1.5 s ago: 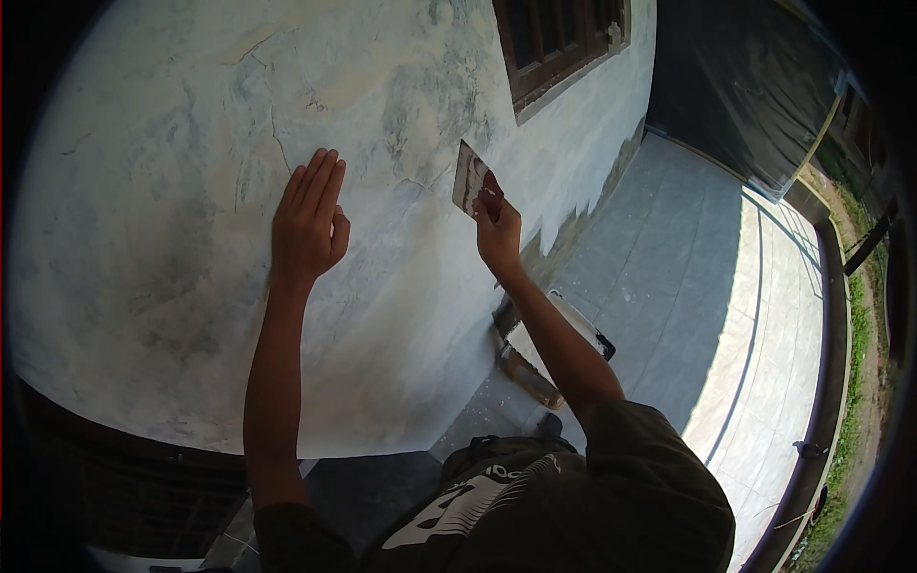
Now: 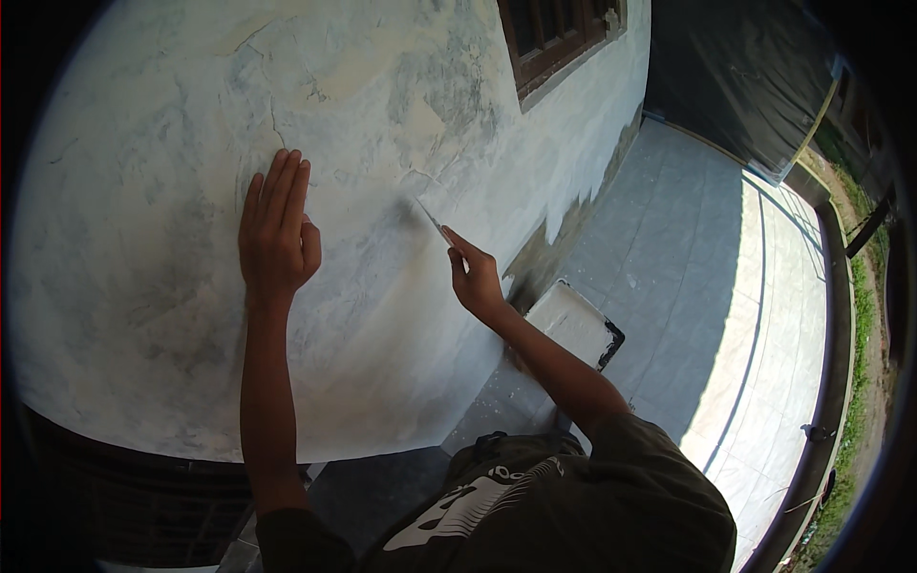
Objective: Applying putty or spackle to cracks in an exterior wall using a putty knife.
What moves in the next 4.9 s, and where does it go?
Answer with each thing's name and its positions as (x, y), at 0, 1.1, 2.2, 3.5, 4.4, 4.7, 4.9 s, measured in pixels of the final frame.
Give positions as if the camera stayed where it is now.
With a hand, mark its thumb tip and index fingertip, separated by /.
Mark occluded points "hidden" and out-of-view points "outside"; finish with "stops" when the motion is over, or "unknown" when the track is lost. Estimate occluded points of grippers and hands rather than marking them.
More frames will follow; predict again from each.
putty knife with red handle: (436, 223) (365, 181) (392, 235) (398, 199) (427, 321) (451, 157) (413, 130)
left hand: (292, 216)/(304, 159) (291, 220)/(303, 162) (291, 197)/(300, 147) (285, 202)/(299, 150) stops
right hand: (451, 249)/(445, 225) (382, 215)/(379, 171) (418, 254)/(401, 226) (422, 219)/(409, 191) (448, 331)/(425, 313) (457, 179)/(460, 159) (424, 149)/(418, 131)

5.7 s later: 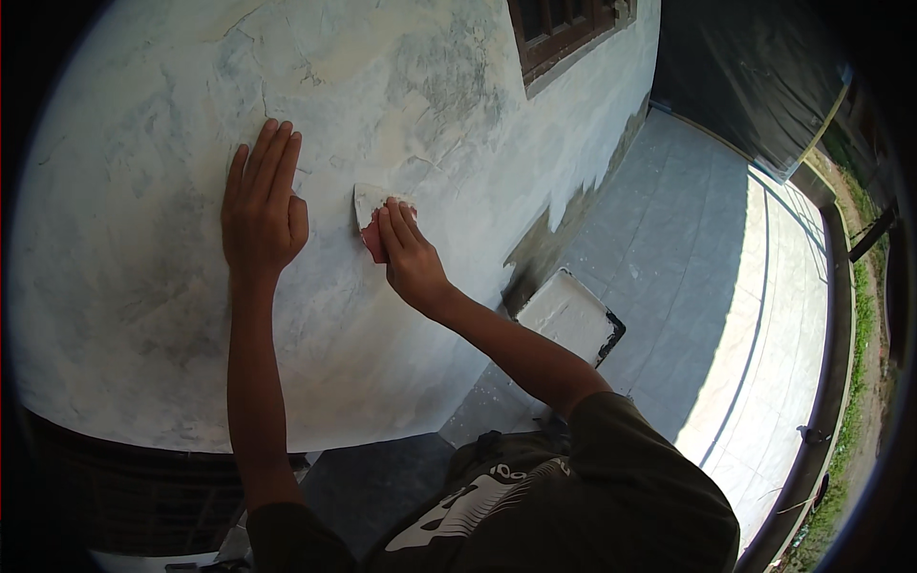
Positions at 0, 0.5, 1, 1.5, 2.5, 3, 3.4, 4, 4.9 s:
putty knife with red handle: (377, 218) (445, 130) (383, 268) (375, 269) (409, 295) (354, 238) (420, 322) (387, 188) (438, 370)
left hand: (274, 192)/(294, 132) (279, 194)/(296, 137) (270, 198)/(290, 138) (277, 192)/(293, 134) (277, 195)/(292, 138) (275, 192)/(294, 133) (285, 187)/(300, 134) (289, 219)/(299, 163) (278, 249)/(285, 195)
right hand: (395, 247)/(383, 211) (454, 152)/(449, 129) (408, 275)/(387, 259) (401, 292)/(378, 263) (427, 309)/(402, 288) (369, 272)/(356, 231) (431, 329)/(421, 317) (412, 212)/(395, 181) (451, 374)/(429, 367)

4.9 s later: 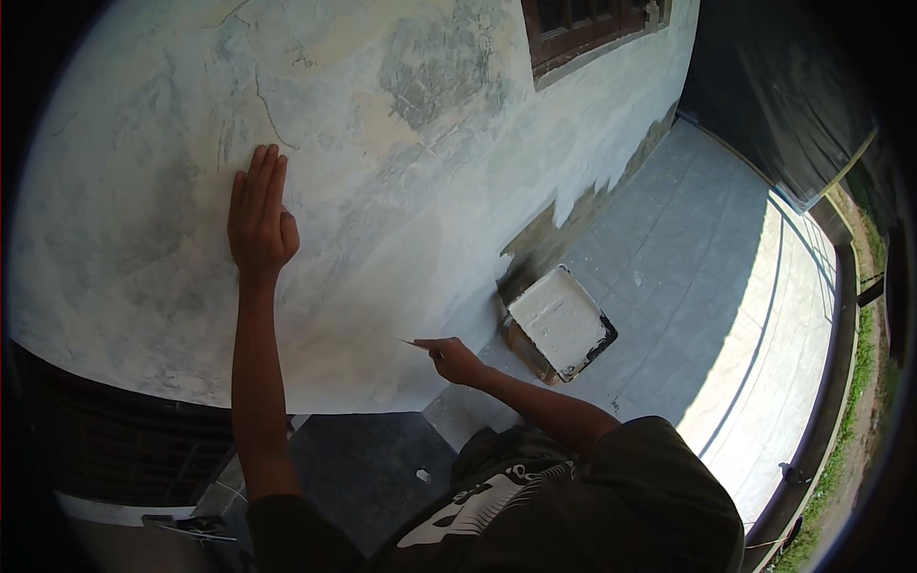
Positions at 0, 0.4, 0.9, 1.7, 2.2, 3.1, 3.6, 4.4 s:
putty knife with red handle: (420, 345) (527, 321) (586, 338) (594, 325) (585, 306) (572, 318) (558, 332) (552, 345)
left hand: (269, 209)/(281, 157) (302, 220)/(305, 178) (433, 391)/(418, 369) (554, 395)/(543, 393) (535, 360)/(522, 354) (532, 358)/(524, 353) stops
right hand: (432, 351)/(411, 341) (533, 332)/(530, 321) (590, 344)/(588, 335) (597, 323)/(596, 319) (589, 306)/(591, 301) (577, 316)/(579, 310) (561, 330)/(564, 324) (553, 344)/(550, 340)

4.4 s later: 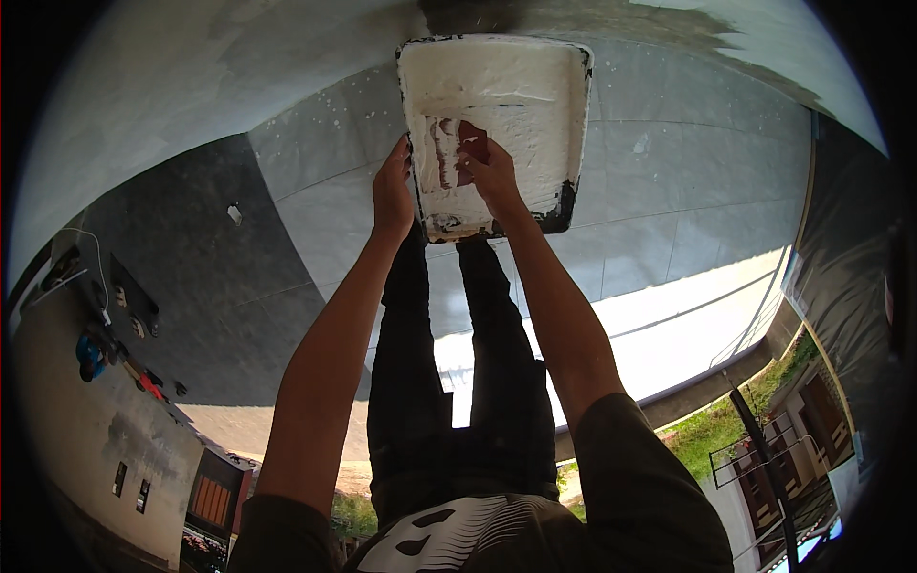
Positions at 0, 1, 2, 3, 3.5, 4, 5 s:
putty knife with red handle: (456, 152) (455, 145) (474, 140) (478, 139) (476, 131) (536, 141) hidden
left hand: (395, 152)/(404, 136) (398, 156)/(408, 138) (398, 162)/(408, 147) (398, 162)/(408, 145) (387, 165)/(391, 147) (292, 209)/(281, 171) unknown
right hand: (458, 154)/(460, 142) (457, 150)/(460, 136) (474, 147)/(485, 137) (484, 145)/(494, 140) (481, 141)/(485, 128) (551, 171)/(554, 148) unknown

